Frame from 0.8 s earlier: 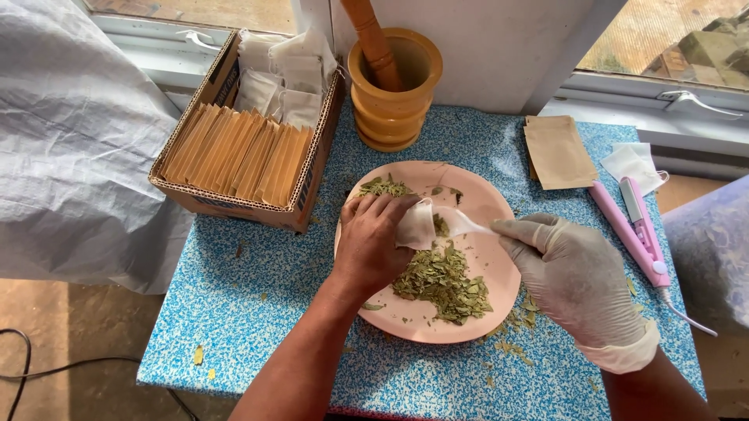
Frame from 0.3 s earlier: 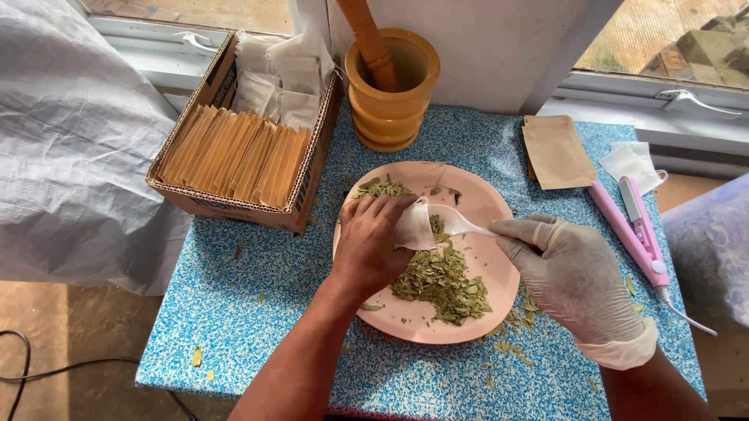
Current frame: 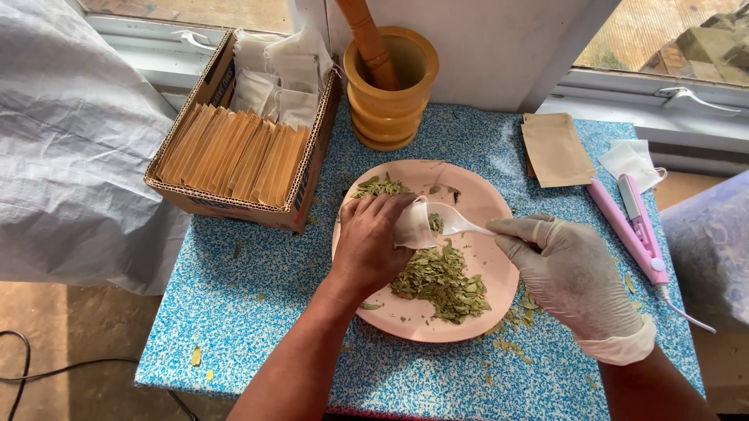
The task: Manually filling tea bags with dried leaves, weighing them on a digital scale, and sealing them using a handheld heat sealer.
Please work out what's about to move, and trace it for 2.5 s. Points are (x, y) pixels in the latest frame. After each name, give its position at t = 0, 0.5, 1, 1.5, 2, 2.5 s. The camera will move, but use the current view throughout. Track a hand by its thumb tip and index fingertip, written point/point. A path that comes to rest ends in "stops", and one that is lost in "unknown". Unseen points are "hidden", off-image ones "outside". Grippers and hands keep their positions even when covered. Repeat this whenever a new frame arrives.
white empty tea bag: (413, 223) (415, 226) (407, 217) (395, 210) (413, 222) (421, 231)
white plastic spoon: (458, 222) (458, 221) (462, 217) (468, 212) stops
left hand: (406, 247)/(413, 196) (408, 251)/(416, 199) (412, 240)/(406, 190) (432, 236)/(406, 177) (413, 218)/(400, 185) (414, 219)/(412, 227)
right hand: (496, 243)/(490, 226) (497, 241)/(491, 226) (502, 239)/(498, 223) (515, 238)/(507, 218) stops

